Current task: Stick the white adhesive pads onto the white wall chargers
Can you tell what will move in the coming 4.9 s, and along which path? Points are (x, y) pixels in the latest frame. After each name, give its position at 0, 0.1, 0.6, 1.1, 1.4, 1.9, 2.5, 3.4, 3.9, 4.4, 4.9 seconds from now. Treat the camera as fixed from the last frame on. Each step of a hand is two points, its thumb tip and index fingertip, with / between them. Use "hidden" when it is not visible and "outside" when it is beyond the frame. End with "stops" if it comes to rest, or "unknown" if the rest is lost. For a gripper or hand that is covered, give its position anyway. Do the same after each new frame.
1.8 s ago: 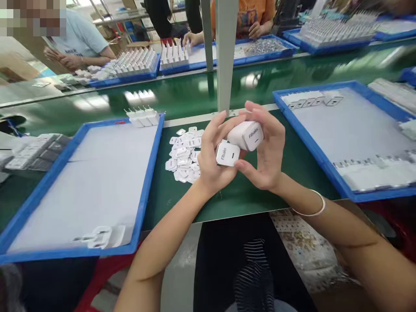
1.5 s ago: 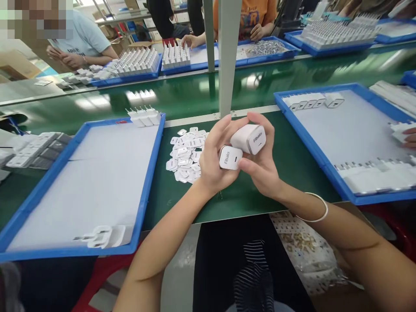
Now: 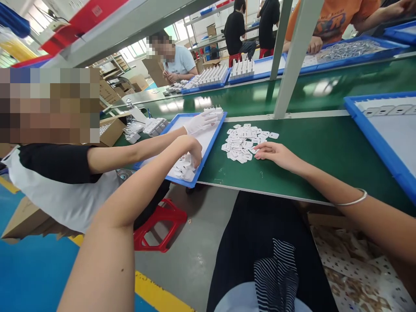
pair of white wall chargers: hidden hidden hidden hidden hidden hidden outside outside (252, 174) (229, 169) (228, 169)
right hand: (256, 155)/(254, 151) (256, 155)/(254, 151) (255, 156)/(253, 149) (258, 154)/(255, 146) (258, 155)/(254, 148) (258, 155)/(254, 148) (274, 133)/(268, 129) outside (253, 189)/(262, 177) (259, 151)/(265, 145) (257, 147)/(260, 154)

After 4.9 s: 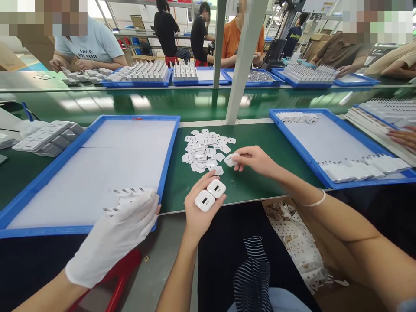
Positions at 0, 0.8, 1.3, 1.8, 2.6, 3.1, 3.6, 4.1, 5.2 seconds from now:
pair of white wall chargers: (210, 195) (230, 200) (236, 201) (242, 202) (244, 206) (243, 203) (244, 202) (245, 205) (238, 202)
white adhesive pad: (231, 159) (246, 183) (257, 190) (250, 194) (250, 198) (253, 197) (251, 195) (252, 196) (243, 197)
left hand: (226, 195)/(218, 178) (244, 204)/(236, 187) (245, 201)/(238, 182) (246, 202)/(243, 182) (244, 205)/(245, 185) (250, 202)/(245, 183) (250, 201)/(245, 182) (249, 203)/(248, 185) (256, 207)/(247, 184)
right hand: (229, 158)/(230, 165) (247, 185)/(250, 187) (262, 186)/(265, 197) (254, 192)/(262, 202) (249, 194)/(265, 206) (259, 191)/(269, 208) (255, 189)/(265, 207) (253, 192)/(268, 206) (250, 189)/(267, 198)

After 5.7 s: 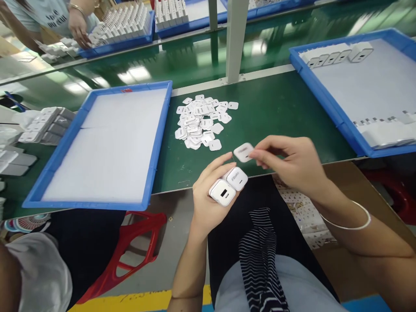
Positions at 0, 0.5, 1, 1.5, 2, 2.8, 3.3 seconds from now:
white adhesive pad: (237, 179) (233, 172) (233, 171) (233, 173) (234, 173) (234, 177) (232, 171)
white adhesive pad: (244, 153) (228, 190) (228, 190) (227, 192) (228, 193) (231, 198) (226, 189)
left hand: (243, 185)/(238, 167) (241, 183)/(236, 166) (239, 183)/(235, 167) (240, 183)/(235, 167) (240, 183)/(236, 167) (240, 186)/(239, 170) (236, 180)/(235, 165)
right hand: (250, 155)/(256, 165) (228, 191)/(246, 200) (228, 191)/(243, 198) (227, 194)/(245, 199) (227, 192)/(243, 200) (230, 194)/(255, 201) (226, 186)/(249, 192)

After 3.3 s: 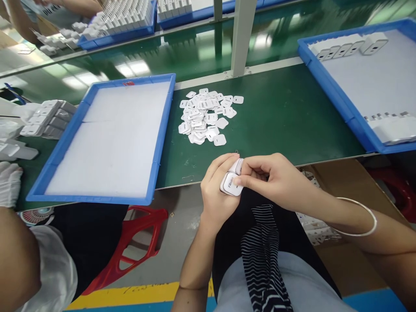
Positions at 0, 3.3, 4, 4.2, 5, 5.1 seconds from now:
pair of white wall chargers: (233, 178) (120, 190) stops
pair of white wall chargers: hidden outside (211, 171) (200, 174) (206, 182) (210, 183)
left hand: (242, 174)/(241, 159) (226, 185)/(243, 150) (218, 171)/(211, 154) (216, 175)/(194, 154) (221, 185)/(210, 167) (223, 185)/(214, 167)
right hand: (233, 181)/(256, 187) (384, 131)/outside (210, 162)/(197, 143) (208, 114)/(189, 110) (203, 107)/(196, 110) (204, 101)/(195, 104)

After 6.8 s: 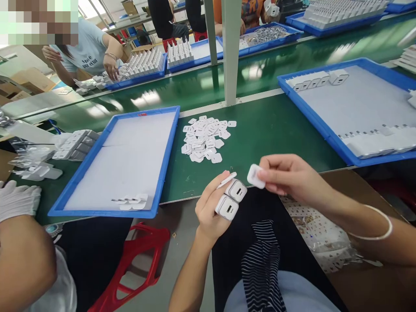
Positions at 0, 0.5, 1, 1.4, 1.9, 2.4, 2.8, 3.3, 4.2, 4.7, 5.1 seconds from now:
pair of white wall chargers: (231, 199) (238, 196) (240, 195) (241, 197) (242, 195) (239, 193) (241, 192) (235, 193) (242, 198) (247, 202) (249, 203)
white adhesive pad: (256, 176) (246, 187) (246, 186) (248, 187) (248, 186) (246, 183) (250, 185) (242, 186) (248, 186) (252, 191) (253, 191)
white adhesive pad: (227, 179) (231, 176) (233, 176) (236, 179) (236, 178) (235, 175) (241, 173) (235, 173) (235, 178) (239, 182) (240, 183)
left hand: (234, 195)/(234, 182) (240, 192)/(238, 178) (241, 191)/(240, 178) (242, 192)/(242, 181) (242, 191)/(243, 180) (250, 192)/(244, 176) (257, 196)/(250, 178) (252, 198)/(242, 178) (243, 191)/(243, 178) (246, 196)/(245, 182) (247, 194)/(246, 183)
right hand: (251, 173)/(267, 184) (246, 189)/(261, 199) (243, 186)/(263, 197) (243, 185)/(267, 197) (243, 184)/(265, 195) (240, 183)/(273, 187) (247, 172)/(262, 196) (246, 194)/(245, 180) (242, 192)/(250, 185) (245, 190)/(252, 192) (249, 187)/(249, 190)

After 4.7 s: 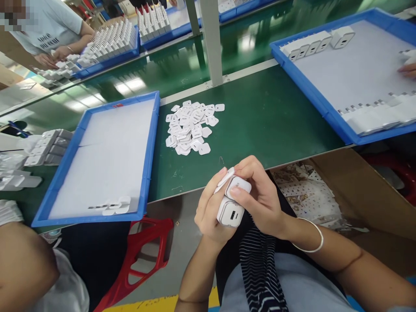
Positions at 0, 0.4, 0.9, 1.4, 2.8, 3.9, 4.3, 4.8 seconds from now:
pair of white wall chargers: (234, 202) (236, 202) (237, 202) (225, 196) (230, 192) (233, 192) (232, 190) (230, 187)
white adhesive pad: (239, 188) (241, 188) (241, 190) (233, 188) (236, 181) (237, 181) (238, 180) (235, 176)
white adhesive pad: (224, 179) (226, 179) (228, 179) (227, 172) (236, 201) (231, 199) (231, 196) (227, 193)
left hand: (234, 192)/(230, 180) (235, 190)/(232, 180) (237, 191)/(233, 180) (245, 196)/(232, 178) (238, 192)/(234, 177) (237, 190)/(237, 176) (236, 188)/(237, 175) (236, 184)/(234, 172)
right hand: (231, 189)/(238, 190) (236, 184)/(236, 188) (242, 179)/(241, 188) (238, 153)/(234, 170) (237, 199)/(237, 193) (228, 197)/(242, 189) (228, 196)/(246, 190) (226, 191)/(242, 190)

